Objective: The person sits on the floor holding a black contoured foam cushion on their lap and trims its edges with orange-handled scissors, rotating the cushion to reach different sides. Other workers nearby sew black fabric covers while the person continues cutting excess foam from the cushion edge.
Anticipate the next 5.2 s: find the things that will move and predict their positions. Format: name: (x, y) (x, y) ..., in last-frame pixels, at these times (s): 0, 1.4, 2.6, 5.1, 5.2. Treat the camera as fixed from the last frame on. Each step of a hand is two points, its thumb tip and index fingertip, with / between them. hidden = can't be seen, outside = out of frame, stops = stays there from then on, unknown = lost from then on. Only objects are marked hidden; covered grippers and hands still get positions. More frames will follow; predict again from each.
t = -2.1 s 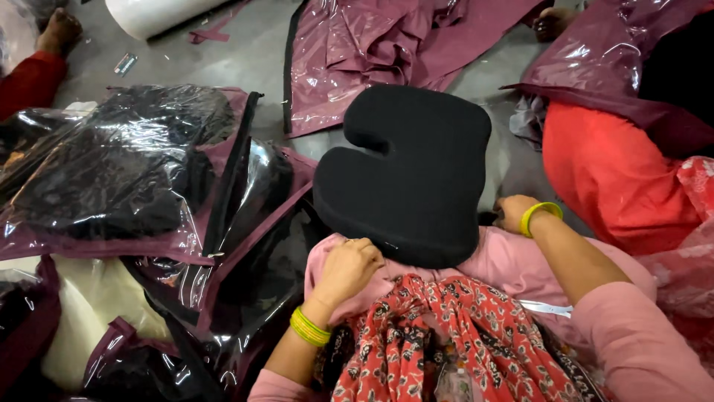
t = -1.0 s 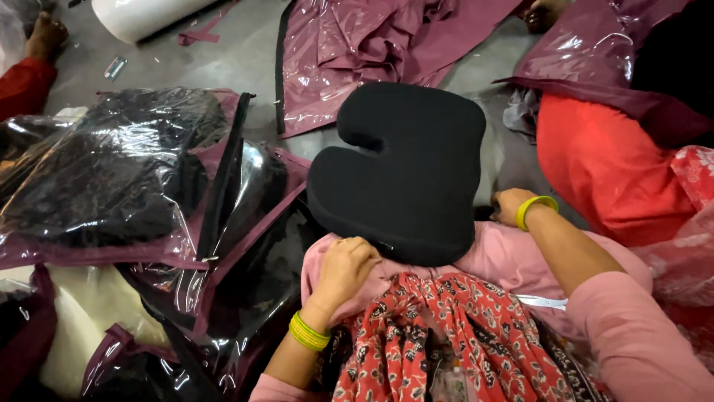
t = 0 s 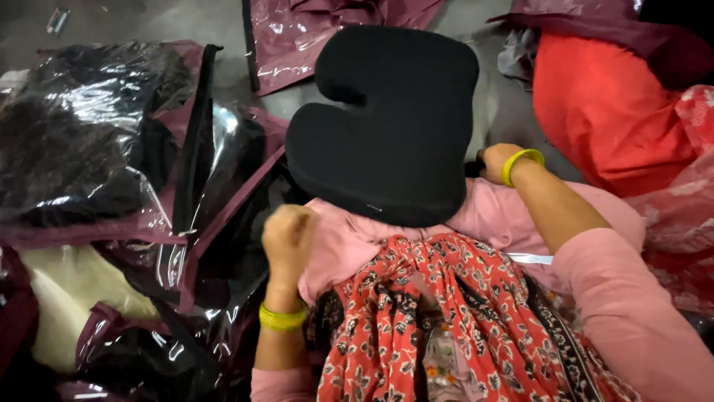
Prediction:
left hand: (315, 218)/(313, 218) (274, 192)/(271, 177) (360, 205)/(360, 196) (308, 188)/(297, 191) (297, 194)/(285, 178)
right hand: (485, 174)/(482, 164) (479, 171)/(477, 158) (489, 166)/(497, 161) unknown

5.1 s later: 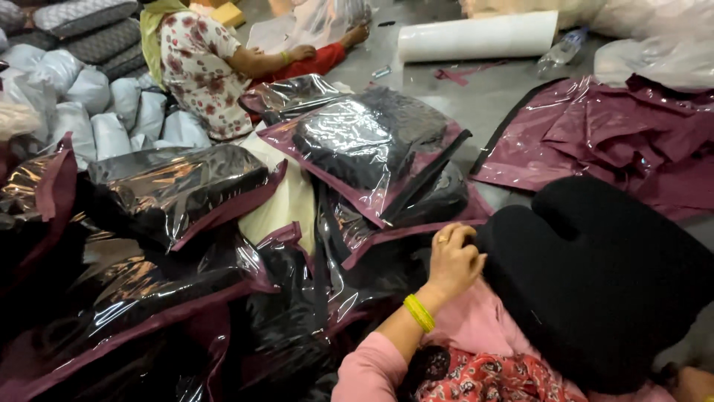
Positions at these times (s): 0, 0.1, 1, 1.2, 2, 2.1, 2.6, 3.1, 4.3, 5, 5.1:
left hand: (492, 263)/(482, 259) (482, 261)/(483, 244) (506, 270)/(509, 241) (549, 327)/(561, 308) (546, 324)/(555, 299) (538, 316)/(548, 295) (540, 316)/(546, 291) (531, 309)/(530, 306) (537, 321)/(533, 315) (470, 265)/(463, 266) (462, 264)/(462, 256)

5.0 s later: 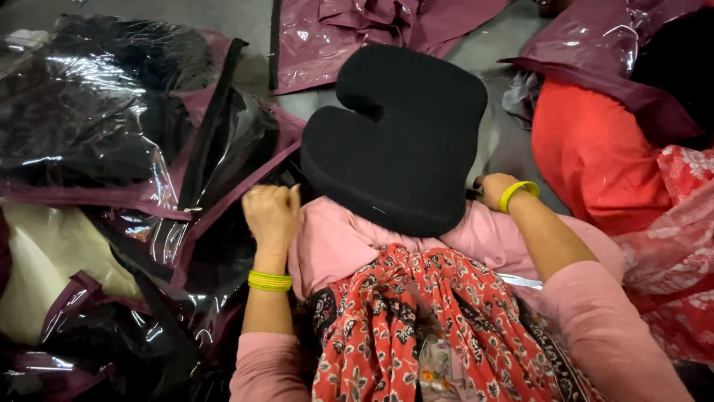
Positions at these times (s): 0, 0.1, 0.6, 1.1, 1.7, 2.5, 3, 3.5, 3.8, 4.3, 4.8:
left hand: (300, 192)/(295, 196) (291, 196)/(287, 188) (380, 216)/(377, 213) (372, 216)/(360, 187) (375, 212)/(369, 185) (368, 206)/(363, 178) (367, 203)/(356, 172) (380, 211)/(372, 182) (362, 200)/(355, 182) (377, 211)/(368, 193) (359, 200)/(349, 181)

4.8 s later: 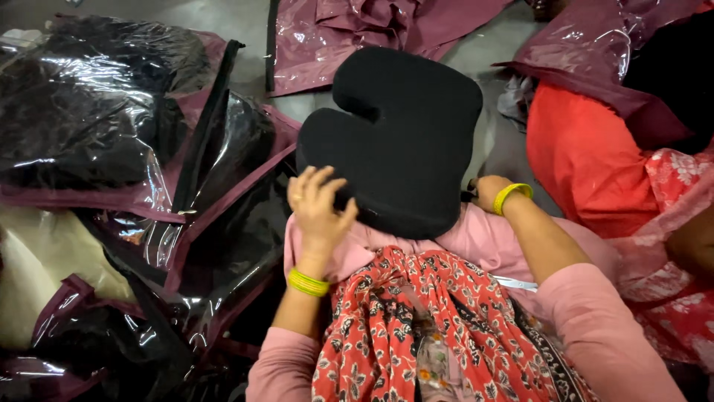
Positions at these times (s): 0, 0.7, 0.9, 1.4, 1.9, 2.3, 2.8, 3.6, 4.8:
left hand: (356, 203)/(347, 184) (358, 203)/(351, 182) (374, 214)/(366, 189) (370, 210)/(360, 185) (364, 211)/(355, 185) (366, 209)/(357, 187) (326, 200)/(326, 188) (362, 216)/(345, 187) (302, 194)/(293, 209)

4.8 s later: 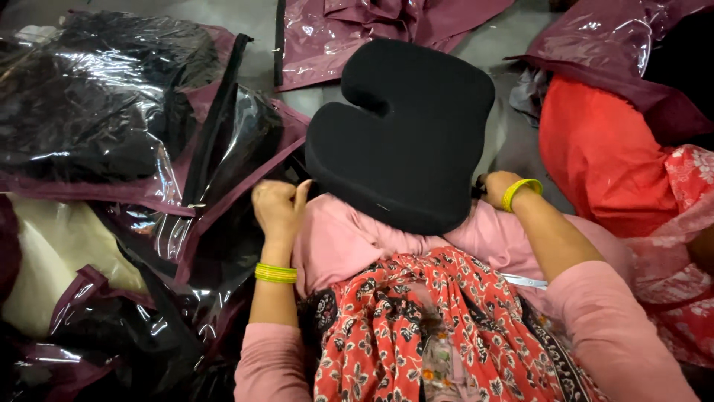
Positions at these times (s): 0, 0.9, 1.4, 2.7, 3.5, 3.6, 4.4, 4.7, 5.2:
black contoured foam cushion: (406, 136) (399, 145) (378, 189) (491, 157) (500, 150) (500, 147) stops
left hand: (309, 188)/(299, 203) (321, 136)/(315, 119) (281, 226)/(272, 187) (471, 277)/(491, 233) (488, 270)/(507, 228) stops
right hand: (481, 197)/(479, 184) (502, 276)/(502, 264) (524, 303)/(525, 291) (518, 298)/(521, 279) (520, 291)/(525, 273) (505, 293)/(511, 275) (510, 286)/(514, 272) (508, 283)/(516, 282) (515, 289)/(520, 281)

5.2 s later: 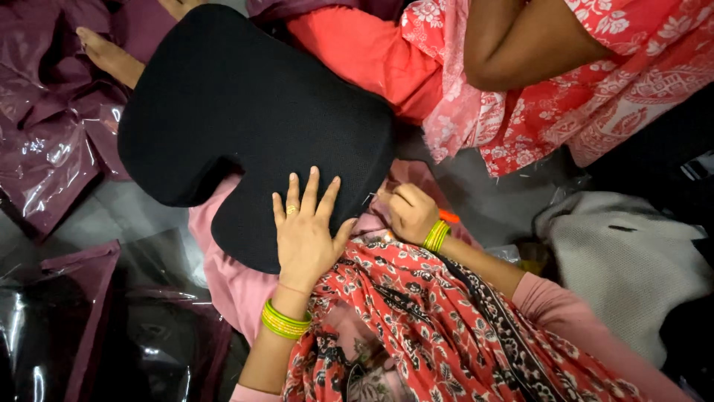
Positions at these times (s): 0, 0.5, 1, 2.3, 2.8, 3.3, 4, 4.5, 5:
black contoured foam cushion: (258, 133) (259, 132) (257, 133) (248, 135) (244, 150) (241, 151) (228, 150) (228, 147) (231, 156)
orange-handled scissors: (444, 216) (444, 216) (444, 216) (444, 216) (388, 217) (352, 218) (376, 179) stops
left hand: (353, 221)/(335, 178) (353, 220)/(335, 176) (352, 219)/(334, 176) (346, 220)/(328, 176) (365, 242)/(351, 210) (354, 215)/(357, 208) (313, 252)/(291, 212) (307, 251)/(291, 207) (283, 261)/(278, 219)
right hand: (390, 206)/(388, 198) (389, 202)/(383, 194) (385, 204)/(381, 198) (380, 208)/(376, 201) (380, 186)/(376, 179) (377, 235)/(372, 210) (397, 177)/(396, 158) (388, 161)/(389, 151) (396, 162)/(401, 147)

